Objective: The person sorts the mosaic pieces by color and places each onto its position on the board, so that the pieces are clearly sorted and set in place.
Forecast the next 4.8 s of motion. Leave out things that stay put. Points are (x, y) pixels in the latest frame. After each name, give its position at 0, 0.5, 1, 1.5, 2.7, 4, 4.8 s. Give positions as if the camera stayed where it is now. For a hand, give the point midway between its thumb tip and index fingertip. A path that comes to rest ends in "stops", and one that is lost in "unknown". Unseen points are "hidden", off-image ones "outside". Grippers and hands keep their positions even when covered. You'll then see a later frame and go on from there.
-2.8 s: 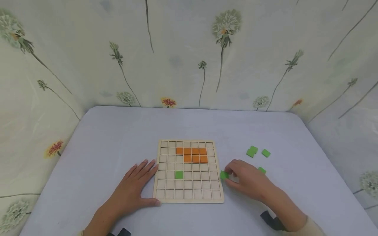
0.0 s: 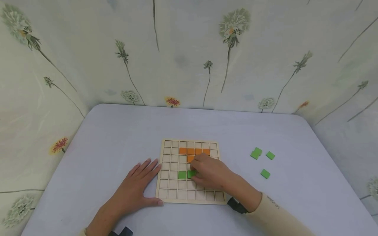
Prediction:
right hand: (202, 173) (201, 173) (202, 174) (203, 174) (216, 174) (242, 173) (262, 175)

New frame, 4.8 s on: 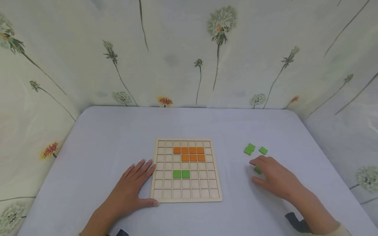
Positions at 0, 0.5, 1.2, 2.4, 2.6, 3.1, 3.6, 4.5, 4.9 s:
green square tile: (258, 170) (258, 170) (259, 168) (258, 169) (259, 169) (259, 169) (258, 170) (251, 171) (246, 173)
right hand: (255, 170) (263, 170) (265, 170) (266, 170) (266, 170) (266, 170) (265, 171) (258, 171) (252, 173)

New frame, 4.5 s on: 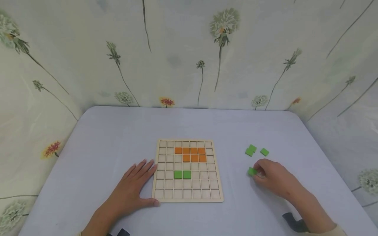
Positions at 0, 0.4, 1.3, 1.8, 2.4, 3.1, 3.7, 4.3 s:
green square tile: (252, 172) (247, 174) (230, 173) (218, 175) (206, 176) (197, 175) stops
right hand: (259, 172) (253, 174) (237, 172) (224, 174) (213, 175) (206, 174) stops

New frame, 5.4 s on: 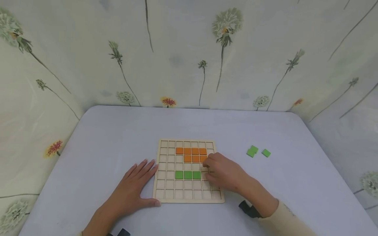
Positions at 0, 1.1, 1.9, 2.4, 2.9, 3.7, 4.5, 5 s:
green square tile: (266, 153) (266, 153) (266, 153) (266, 153) (267, 153) (266, 153) (263, 155) (251, 154)
right hand: (212, 169) (246, 158) (262, 153) (267, 154) (272, 153) (272, 154) (269, 155) (258, 155)

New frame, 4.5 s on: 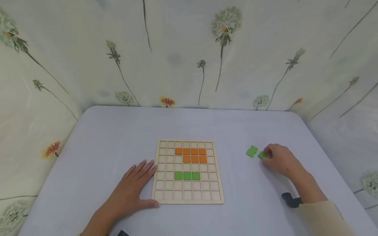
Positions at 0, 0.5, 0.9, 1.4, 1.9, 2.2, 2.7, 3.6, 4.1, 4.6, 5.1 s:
green square tile: (262, 155) (250, 154) (236, 160) (222, 165) (206, 173) (199, 179) (197, 184) stops
right hand: (268, 155) (257, 154) (243, 160) (229, 166) (213, 174) (207, 179) (204, 182) (205, 182) (211, 177) (228, 165) (245, 158)

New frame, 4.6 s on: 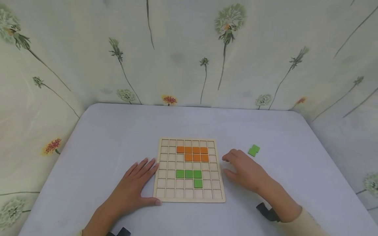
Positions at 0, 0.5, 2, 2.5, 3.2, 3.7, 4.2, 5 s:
green square tile: (252, 153) hidden (252, 152) (252, 153) (250, 153) (244, 154) (231, 157) (201, 172)
right hand: (230, 164) (247, 157) (259, 153) (260, 154) (259, 154) (253, 155) (240, 158) (211, 172)

